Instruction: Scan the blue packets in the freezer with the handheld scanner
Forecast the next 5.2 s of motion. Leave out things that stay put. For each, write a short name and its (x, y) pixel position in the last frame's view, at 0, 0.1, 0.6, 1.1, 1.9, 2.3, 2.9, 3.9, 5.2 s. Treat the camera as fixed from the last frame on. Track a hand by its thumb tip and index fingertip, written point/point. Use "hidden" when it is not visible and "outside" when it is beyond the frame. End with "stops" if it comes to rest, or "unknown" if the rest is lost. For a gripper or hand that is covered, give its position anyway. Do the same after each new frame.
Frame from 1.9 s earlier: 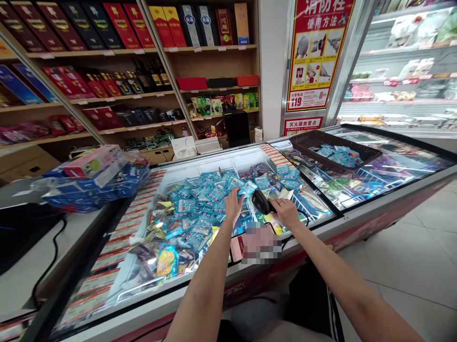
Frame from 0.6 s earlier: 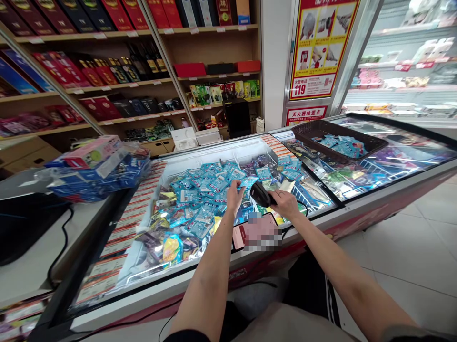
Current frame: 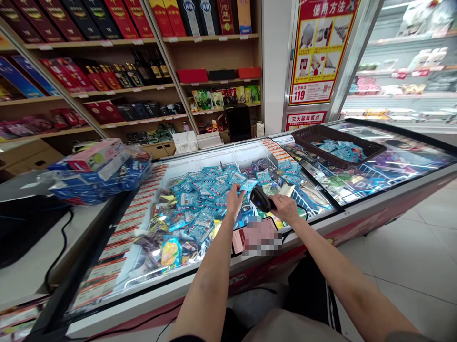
black handheld barcode scanner: (261, 199) (261, 199) (264, 196) (270, 192) (270, 190) (269, 192) (268, 194) (261, 193) (262, 191)
small blue packet: (248, 186) (248, 186) (238, 181) hidden hidden hidden hidden hidden hidden
left hand: (245, 191)/(242, 188) (244, 191)/(242, 188) (237, 192)/(238, 183) (245, 192)/(248, 185) (261, 187)/(263, 183) (260, 183)/(254, 182) (245, 186)/(241, 180) stops
right hand: (271, 206)/(269, 198) (271, 206)/(269, 198) (274, 203)/(272, 195) (277, 200)/(278, 191) (277, 198)/(278, 190) (278, 198)/(277, 191) (278, 201)/(275, 193) (270, 200)/(269, 191) (271, 197)/(269, 190)

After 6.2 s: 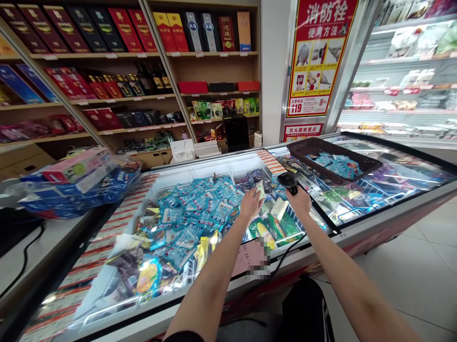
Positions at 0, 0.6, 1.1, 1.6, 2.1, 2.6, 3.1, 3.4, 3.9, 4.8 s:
black handheld barcode scanner: (288, 181) (302, 176) (288, 179) (275, 187) (268, 190) (262, 193) (258, 201) (254, 205) stops
bunch of blue packets: hidden (283, 180) (272, 187) (250, 203) (237, 208) (241, 213) (241, 213) hidden hidden hidden
small blue packet: hidden hidden hidden hidden hidden (239, 199) (236, 192) (236, 193) (236, 195) (230, 190)
left hand: (263, 199)/(262, 192) (298, 191)/(293, 179) (281, 200)/(278, 188) (262, 218)/(262, 202) (249, 208)/(253, 202) (243, 199)/(239, 197) (236, 199)/(230, 190) (233, 198)/(230, 192) (233, 198)/(231, 192) (227, 195)/(224, 189)
right hand: (287, 189)/(292, 190) (301, 182)/(300, 185) (288, 186)/(288, 188) (274, 194)/(276, 197) (267, 196)/(273, 198) (267, 204)/(271, 196) (266, 210)/(266, 201) (263, 213)/(262, 202) stops

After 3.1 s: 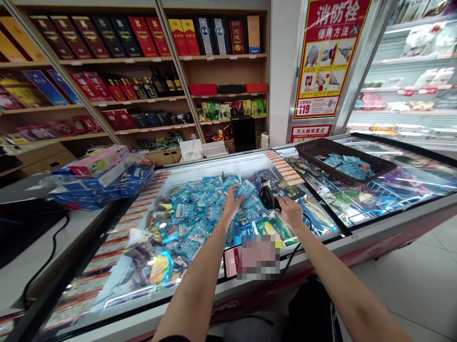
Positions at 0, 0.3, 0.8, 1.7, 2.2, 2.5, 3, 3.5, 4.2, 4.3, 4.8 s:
black handheld barcode scanner: (268, 199) (264, 202) (262, 204) (262, 204) (263, 204) (263, 204) (264, 203) (263, 203) (260, 207) stops
small blue packet: (246, 189) (246, 190) (246, 191) (240, 187) (223, 193) (226, 195) hidden hidden hidden hidden hidden
left hand: (245, 196)/(240, 187) (244, 195)/(240, 189) (243, 195)/(241, 189) (238, 192)/(234, 186) (222, 198)/(217, 188) (238, 218)/(241, 208) (231, 205)/(236, 204) (250, 205)/(245, 199) (239, 204)/(236, 194) stops
right hand: (275, 208)/(276, 198) (272, 210)/(271, 200) (271, 211)/(270, 203) (270, 211)/(270, 202) (271, 211)/(271, 204) (270, 212)/(271, 204) (270, 212)/(272, 202) (270, 212)/(272, 202) (270, 215)/(269, 205) (270, 215)/(269, 205) (268, 215)/(265, 203)

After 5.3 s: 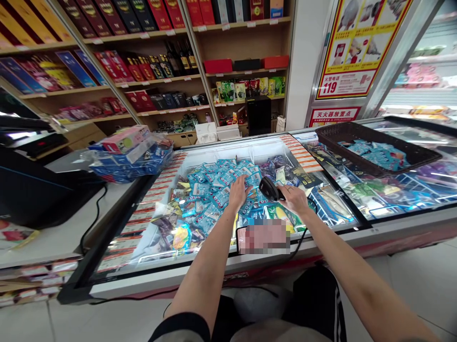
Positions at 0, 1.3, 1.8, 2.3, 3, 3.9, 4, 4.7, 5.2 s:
small blue packet: hidden hidden hidden (249, 194) (247, 182) (251, 183) stops
left hand: (252, 187)/(248, 177) (242, 186)/(246, 179) (250, 187)/(245, 191) (266, 199)/(254, 194) (245, 186)/(243, 178) (247, 188)/(245, 179) stops

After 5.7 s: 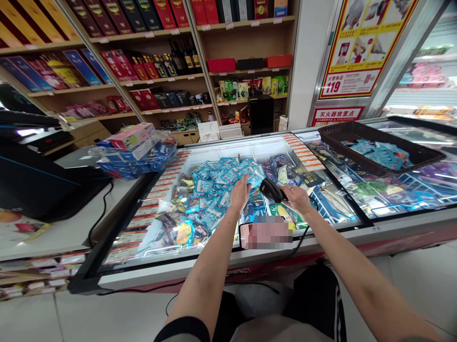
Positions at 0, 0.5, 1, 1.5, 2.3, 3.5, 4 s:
black handheld barcode scanner: (271, 191) (281, 178) (281, 177) (280, 179) (271, 186) (267, 186) (267, 186)
small blue packet: hidden hidden (263, 189) (264, 186) (254, 178) stops
left hand: (251, 185)/(250, 177) (249, 183)/(251, 181) (277, 192)/(269, 187) (268, 193)/(263, 181) (252, 184)/(250, 177) stops
right hand: (281, 197)/(280, 188) (287, 188)/(288, 179) (287, 187)/(289, 180) (288, 188)/(288, 180) (281, 194)/(280, 185) (277, 192)/(276, 184) (277, 192)/(276, 184)

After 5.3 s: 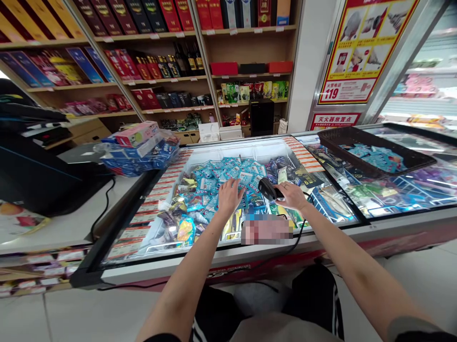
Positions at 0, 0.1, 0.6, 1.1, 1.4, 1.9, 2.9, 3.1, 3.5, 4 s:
black handheld barcode scanner: (268, 190) (268, 190) (266, 194) (266, 194) (266, 194) (266, 194) (267, 193) (266, 193) (238, 178) (226, 163)
left hand: (244, 188)/(242, 178) (239, 192)/(236, 178) (256, 188)/(248, 166) (239, 173)/(248, 189) (229, 170)/(238, 190) (235, 213)/(226, 193) (227, 185)/(224, 177) (234, 191)/(232, 186) (253, 186)/(254, 187) (230, 179)/(227, 172)
right hand: (277, 199)/(275, 187) (279, 199)/(274, 186) (278, 184)/(277, 165) (285, 164)/(274, 189) (280, 161)/(273, 182) (247, 192)/(254, 178) (273, 194)/(280, 191) (276, 208)/(278, 199) (245, 196)/(251, 189) (267, 183)/(272, 182)

